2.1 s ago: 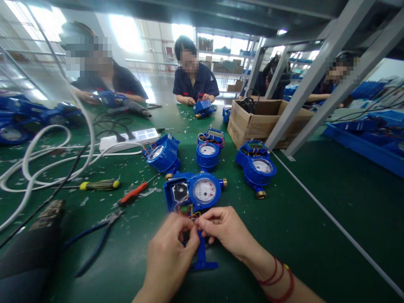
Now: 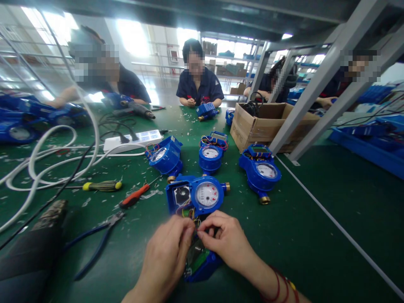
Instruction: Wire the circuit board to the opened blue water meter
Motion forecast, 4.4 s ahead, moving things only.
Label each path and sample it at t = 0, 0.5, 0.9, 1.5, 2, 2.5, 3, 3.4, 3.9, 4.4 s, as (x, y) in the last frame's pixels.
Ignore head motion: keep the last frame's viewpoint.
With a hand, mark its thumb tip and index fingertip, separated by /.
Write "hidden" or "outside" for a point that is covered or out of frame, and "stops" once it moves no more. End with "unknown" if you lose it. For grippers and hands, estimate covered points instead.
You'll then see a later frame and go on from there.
left hand: (191, 233)/(194, 232) (192, 236)/(197, 238) (193, 238)/(197, 240) (193, 232)/(194, 243) (195, 235)/(194, 246) (193, 232)/(193, 243) (187, 232)/(192, 231) (174, 222)/(172, 233) (195, 231)/(197, 242) (190, 231)/(190, 242)
right hand: (200, 235)/(198, 235) (201, 232)/(199, 238) (200, 233)/(201, 237) (200, 237)/(202, 240) (203, 237)/(199, 239) (202, 233)/(198, 232) (203, 246)/(208, 242) (210, 237)/(204, 230) (206, 244)/(200, 236) (195, 238)/(195, 232)

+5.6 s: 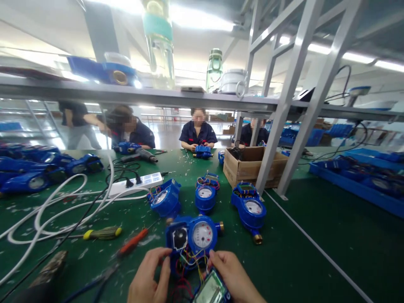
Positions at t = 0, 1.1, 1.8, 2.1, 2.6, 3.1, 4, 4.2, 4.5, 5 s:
LCD circuit board in blue cover with wires: (211, 290) (202, 300) outside outside outside outside outside stops
left hand: (170, 260)/(172, 252) (165, 250)/(164, 244) (191, 278)/(200, 261) (192, 272)/(191, 279) (183, 262)/(180, 286) (179, 277)/(183, 271) (183, 277)/(182, 284) (184, 279)/(183, 287) (185, 282)/(187, 286) (185, 281)/(185, 289)
right hand: (213, 247)/(209, 267) (213, 253)/(209, 231) (201, 269)/(196, 266) (198, 282)/(199, 274) (192, 268)/(189, 278) (192, 266)/(189, 277) (190, 277)/(187, 281) stops

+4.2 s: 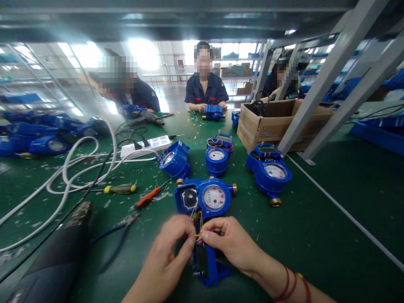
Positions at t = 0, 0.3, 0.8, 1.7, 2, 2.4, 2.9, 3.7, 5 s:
left hand: (194, 239)/(194, 244) (195, 240)/(197, 243) (195, 240)/(195, 246) (195, 236)/(194, 240) (193, 238)/(194, 238) (191, 240)/(194, 240) (192, 240)/(196, 241) (192, 238)/(198, 240) (190, 236)/(189, 234)
right hand: (200, 237)/(199, 240) (200, 235)/(200, 239) (199, 236)/(199, 239) (204, 232)/(199, 229) (204, 234)/(196, 235) (204, 233)/(195, 235) (204, 235)/(197, 237) (206, 238)/(200, 238) (198, 237)/(195, 238)

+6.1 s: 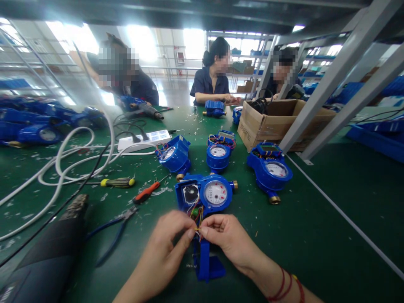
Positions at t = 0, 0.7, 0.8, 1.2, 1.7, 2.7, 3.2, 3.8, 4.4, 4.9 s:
right hand: (198, 230)/(199, 232) (203, 230)/(197, 230) (203, 232)/(198, 231) (206, 233)/(200, 229) (202, 234)/(197, 231) (204, 227)/(199, 228) (204, 228)/(203, 224) (200, 233)/(199, 235) stops

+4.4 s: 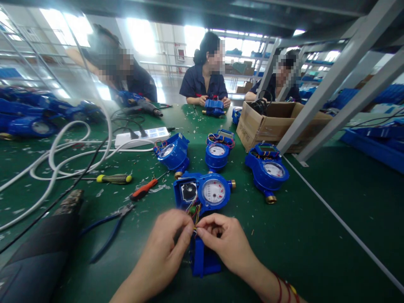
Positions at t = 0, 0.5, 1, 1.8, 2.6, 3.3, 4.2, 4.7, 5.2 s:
LCD circuit board in blue cover with wires: (199, 256) (199, 256) (202, 255) (200, 257) (196, 251) (210, 252) (209, 249) (204, 250) (201, 252)
left hand: (193, 226)/(192, 233) (192, 226)/(192, 233) (192, 230)/(194, 232) (198, 235)/(195, 239) (161, 203)/(162, 216) (178, 216)/(179, 225) (181, 216)/(181, 223) (197, 233)/(201, 211) (191, 221)/(191, 227)
right hand: (198, 232)/(196, 231) (199, 231)/(198, 230) (203, 232)/(204, 230) (199, 234)/(200, 236) (201, 261)/(197, 234) (211, 224)/(211, 226) (215, 210)/(214, 223) (207, 221)/(196, 221) (204, 229)/(203, 231)

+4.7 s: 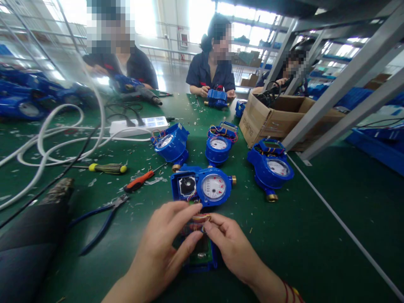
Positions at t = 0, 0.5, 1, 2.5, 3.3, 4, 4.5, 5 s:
LCD circuit board in blue cover with wires: (200, 251) (196, 252) (200, 254) (196, 257) (194, 257) stops
left hand: (193, 231)/(199, 208) (188, 218)/(188, 224) (187, 230)/(192, 220) (188, 229)/(191, 228) (187, 228)/(190, 229) (188, 228)/(194, 226) stops
right hand: (205, 220)/(193, 219) (201, 228)/(200, 229) (201, 225)/(199, 230) (197, 233)/(198, 230) (194, 234)/(194, 230) (193, 231)/(193, 227) stops

